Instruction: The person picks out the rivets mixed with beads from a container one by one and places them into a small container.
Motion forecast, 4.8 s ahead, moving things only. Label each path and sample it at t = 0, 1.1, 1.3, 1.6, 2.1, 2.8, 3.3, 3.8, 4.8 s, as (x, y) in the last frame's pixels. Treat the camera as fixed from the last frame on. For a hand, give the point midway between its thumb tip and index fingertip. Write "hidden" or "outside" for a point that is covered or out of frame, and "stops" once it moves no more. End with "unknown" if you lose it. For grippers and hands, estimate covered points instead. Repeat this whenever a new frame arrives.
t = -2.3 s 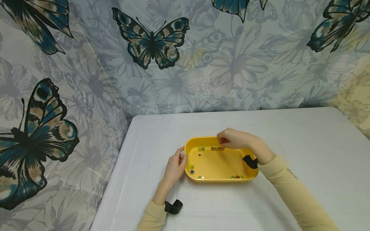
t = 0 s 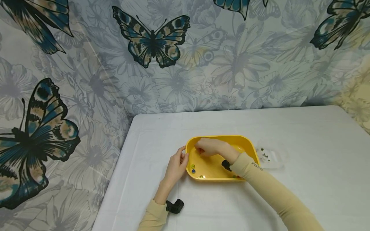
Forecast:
right hand: (206, 154) (204, 157) (205, 157) (205, 157) (207, 157) (212, 152) (221, 150) (230, 149) (252, 145)

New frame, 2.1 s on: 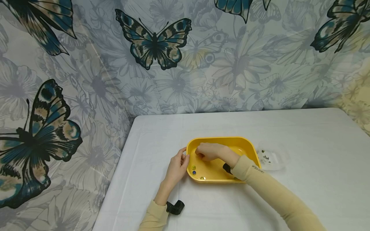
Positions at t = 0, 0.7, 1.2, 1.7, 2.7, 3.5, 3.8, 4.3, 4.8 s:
right hand: (207, 158) (213, 153) (222, 152) (230, 150) (253, 147) (269, 149) (272, 151) (276, 153) unknown

